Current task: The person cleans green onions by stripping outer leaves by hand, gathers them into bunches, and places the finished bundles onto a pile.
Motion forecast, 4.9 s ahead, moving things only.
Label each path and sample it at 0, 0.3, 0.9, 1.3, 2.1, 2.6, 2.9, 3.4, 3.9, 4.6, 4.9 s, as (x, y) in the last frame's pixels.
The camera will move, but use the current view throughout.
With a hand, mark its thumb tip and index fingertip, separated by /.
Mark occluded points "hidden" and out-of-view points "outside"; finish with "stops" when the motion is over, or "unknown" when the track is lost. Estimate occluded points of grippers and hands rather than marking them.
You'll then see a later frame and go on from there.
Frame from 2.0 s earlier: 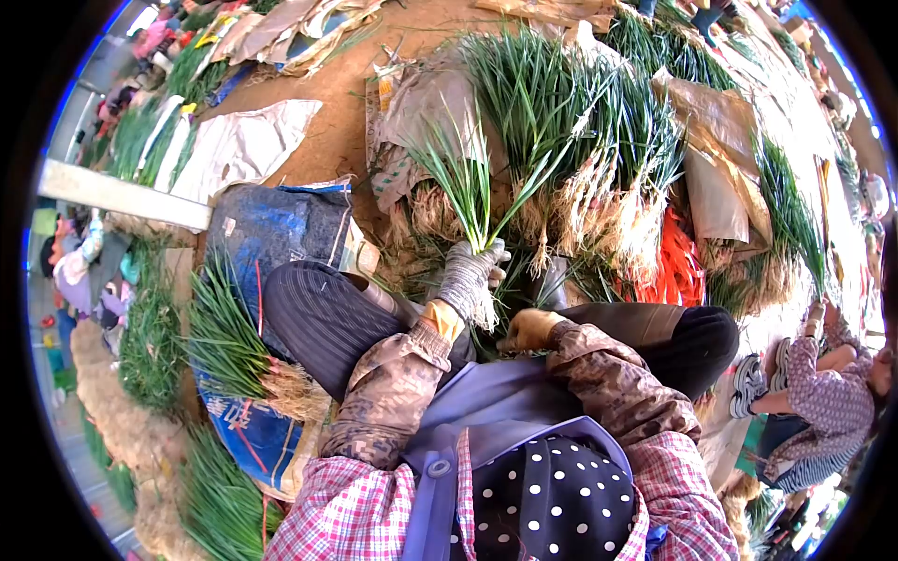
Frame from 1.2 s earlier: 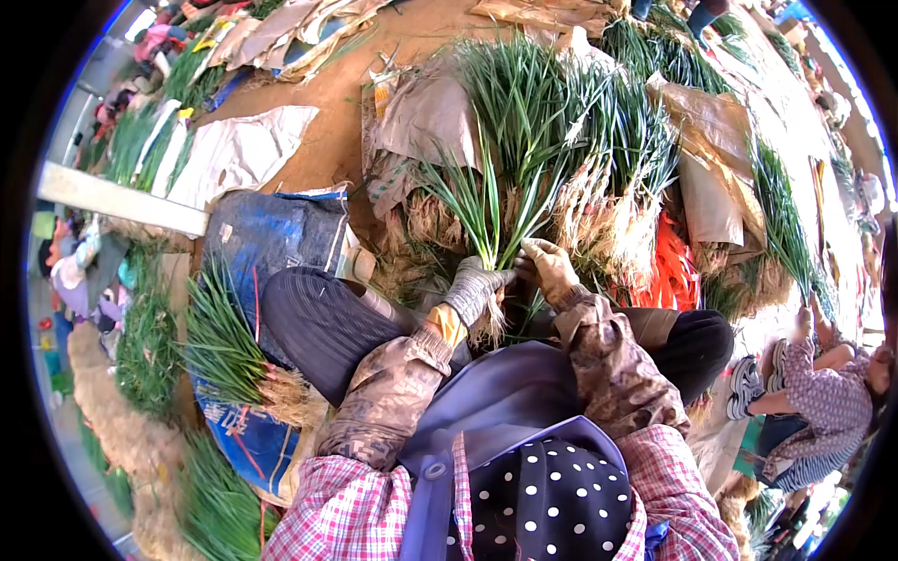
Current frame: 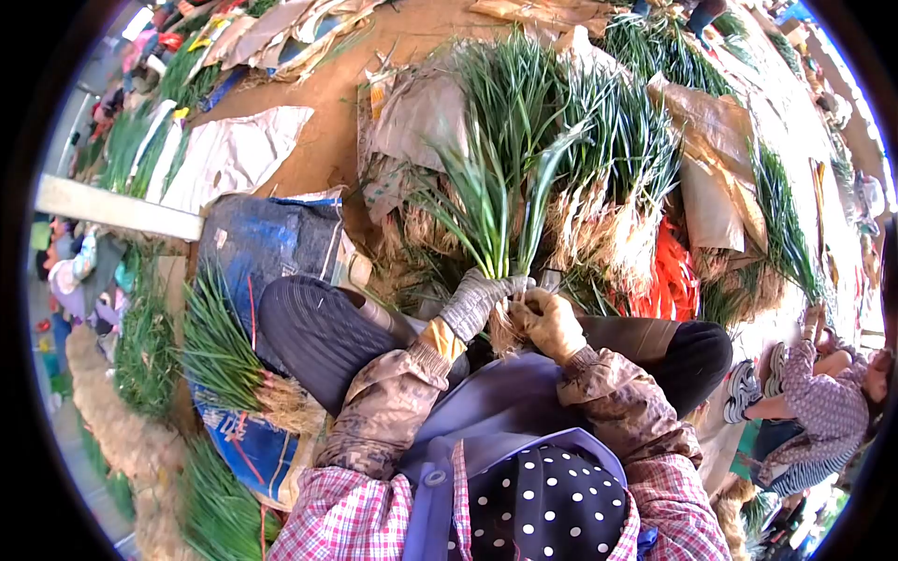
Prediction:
bunch of green onions: (495, 245) (500, 250) (484, 242) (482, 237) (480, 244) (487, 232) (488, 224) (499, 243) (501, 243) (523, 249) (503, 220)
left hand: (519, 281)/(519, 270) (525, 284)/(523, 280) (510, 281)/(504, 277) (503, 278)/(494, 275) (508, 269)/(512, 260) (517, 268)/(517, 254) (524, 272)/(518, 258) (533, 285)/(526, 283) (532, 290)/(525, 287) (542, 301)/(538, 297) (528, 280)/(524, 276)
right hand: (516, 303)/(520, 305) (532, 266)/(519, 267) (540, 272)/(541, 270) (509, 271)/(514, 268) (573, 197)/(584, 200) (577, 196)/(581, 201) (566, 205)/(573, 209) (540, 279)/(536, 284) (546, 185)/(545, 198) (546, 282)/(554, 279) (530, 303)/(542, 314)

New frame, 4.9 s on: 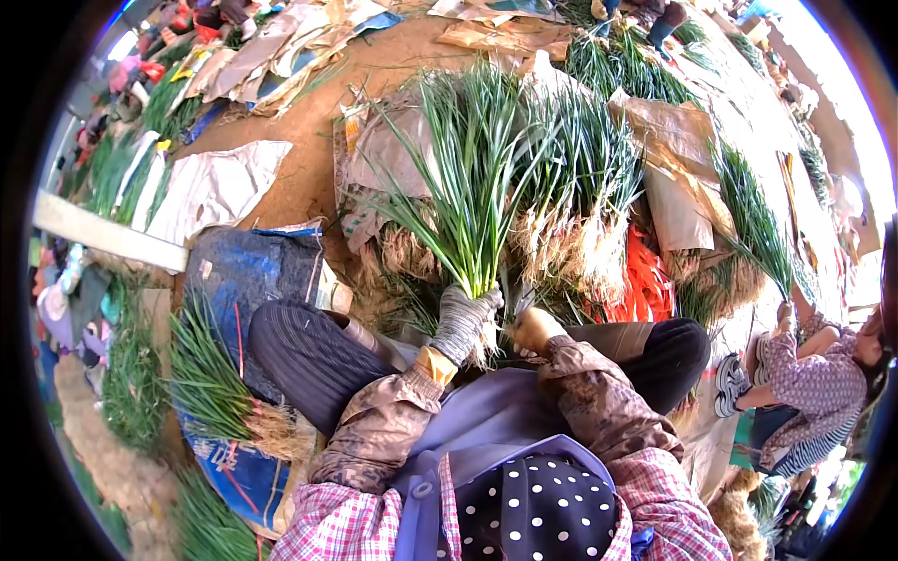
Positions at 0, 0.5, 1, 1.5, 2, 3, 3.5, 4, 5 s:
bunch of green onions: (473, 238) (460, 239) (479, 256) (477, 251) (475, 248) (463, 253) (441, 243) (446, 238) (459, 249)
left hand: (500, 293)/(496, 290) (491, 286)/(490, 280) (510, 298)/(501, 293) (498, 302)/(493, 297) (498, 295)/(499, 286) (495, 294)/(487, 286) (478, 286)/(470, 276) (483, 284)/(475, 272) (492, 287)/(490, 284)
right hand: (505, 317)/(518, 327) (529, 244)/(532, 248) (513, 269)/(512, 269) (503, 292)/(498, 297) (497, 336)/(510, 328) (503, 302)/(498, 310) (497, 294)/(494, 291) (508, 251)/(519, 256) (502, 248)/(492, 251)

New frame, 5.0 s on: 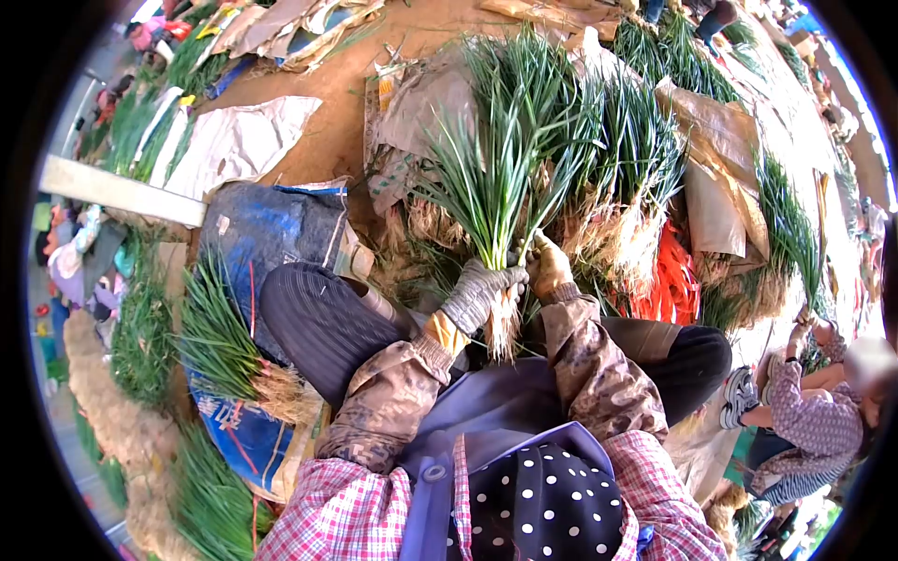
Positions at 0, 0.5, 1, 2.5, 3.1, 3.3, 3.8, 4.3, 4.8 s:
right hand: (537, 227)/(525, 229) (521, 282)/(529, 281) (560, 240)/(566, 246) (523, 260)/(526, 266) (570, 206)/(581, 208) (565, 215)/(571, 216) (523, 252)/(528, 256) (547, 237)/(542, 239) (561, 246)/(557, 253)

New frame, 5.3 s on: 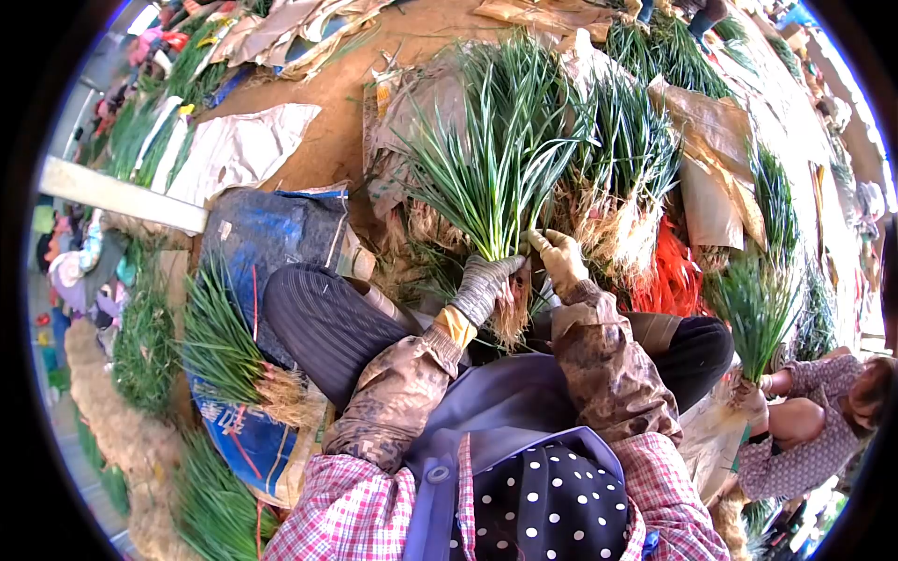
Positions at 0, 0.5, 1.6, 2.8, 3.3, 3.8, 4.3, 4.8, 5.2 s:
bunch of green onions: (494, 217) (502, 221) (493, 204) (514, 206) (521, 221) stops
left hand: (521, 256)/(520, 247) (526, 266)/(525, 255) (523, 249)/(524, 235) (529, 277)/(523, 272) (536, 281)/(528, 281) (534, 279)/(531, 274) (542, 277)/(548, 268) (532, 272)/(534, 264) (533, 274)/(540, 277)
right hand: (529, 232)/(527, 239) (546, 229)/(536, 235) (589, 196)/(596, 197) (537, 267)/(544, 263) (542, 262)/(540, 264) (624, 202)/(636, 215) (546, 311)/(550, 304) (546, 250)/(541, 258) (557, 239)/(544, 235)

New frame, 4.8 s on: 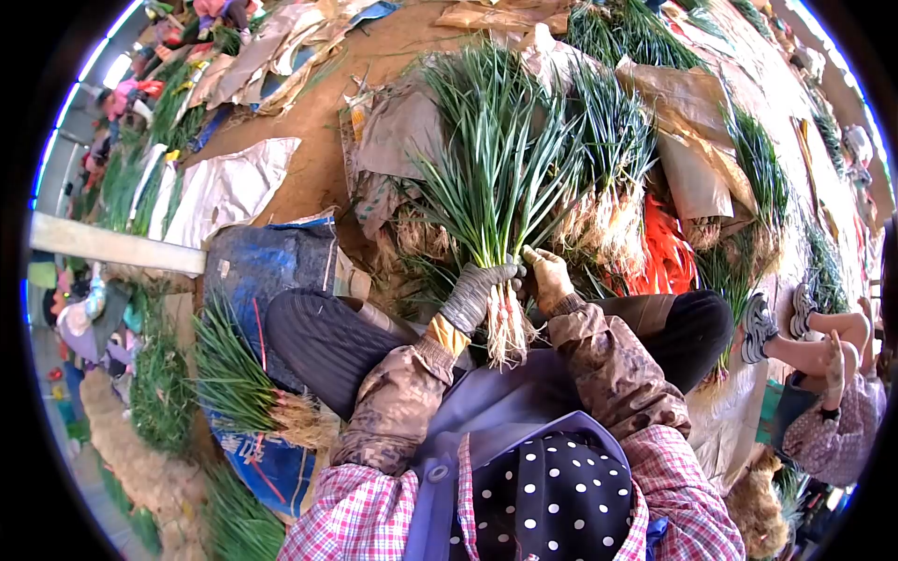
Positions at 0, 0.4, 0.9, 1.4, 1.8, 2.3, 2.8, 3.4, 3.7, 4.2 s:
bunch of green onions: (490, 224) (492, 225) (498, 223) (470, 222) (479, 225) (473, 223) (476, 223) (482, 223) (476, 221) (469, 208)
left hand: (513, 270)/(515, 262) (513, 271)/(520, 273) (511, 275)/(518, 259) (498, 260)/(504, 247) (508, 267)/(515, 258) (501, 262)/(507, 252) (507, 264)/(511, 251) (507, 268)/(510, 253) (504, 265)/(509, 251) (496, 258)/(506, 241)
right hand: (526, 246)/(522, 255) (536, 234)/(523, 232) (512, 261)/(504, 262) (560, 214)/(569, 212) (520, 284)/(528, 285) (511, 235)/(503, 238) (548, 214)/(564, 211) (529, 263)/(518, 270) (515, 237)/(509, 240) (510, 251)/(513, 247)

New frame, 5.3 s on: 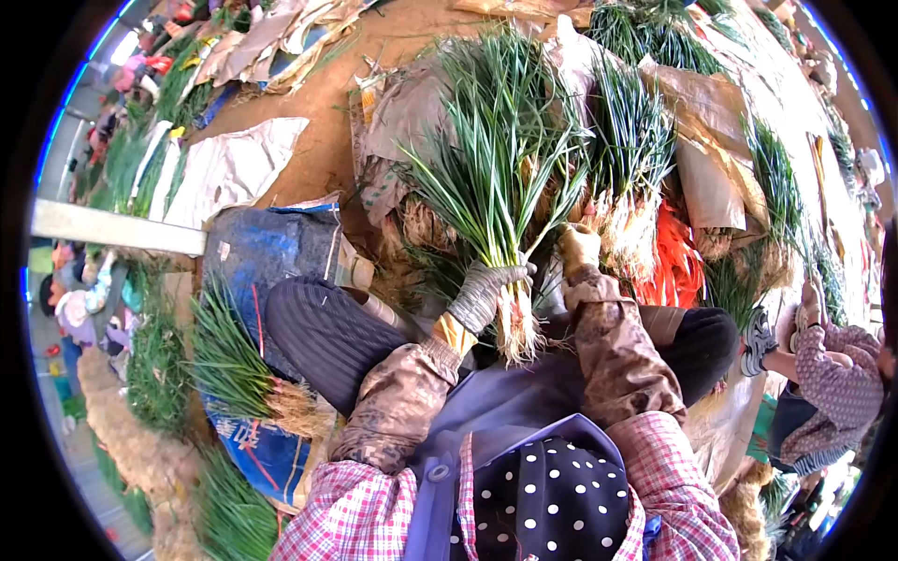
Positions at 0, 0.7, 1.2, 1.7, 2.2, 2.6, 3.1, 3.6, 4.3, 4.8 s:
bunch of green onions: (495, 224) (497, 210) (491, 218) (510, 227) (492, 215) (461, 203) (506, 227) stops
left hand: (525, 271)/(523, 257) (518, 263)/(527, 235) (518, 267)/(525, 249) (531, 280)/(540, 264) (511, 291)/(517, 262) (491, 255)/(502, 230) (529, 278)/(528, 276) (525, 281)/(536, 273) (525, 284)/(530, 275) (521, 277)/(530, 269)
right hand: (557, 223)/(555, 226) (531, 272)/(535, 271) (570, 231)/(578, 241) (556, 250)/(543, 244) (527, 276)/(527, 275) (590, 187)/(603, 190) (541, 248)/(544, 246) (538, 265)/(540, 266) (555, 266)/(551, 255) (545, 236)/(529, 231)

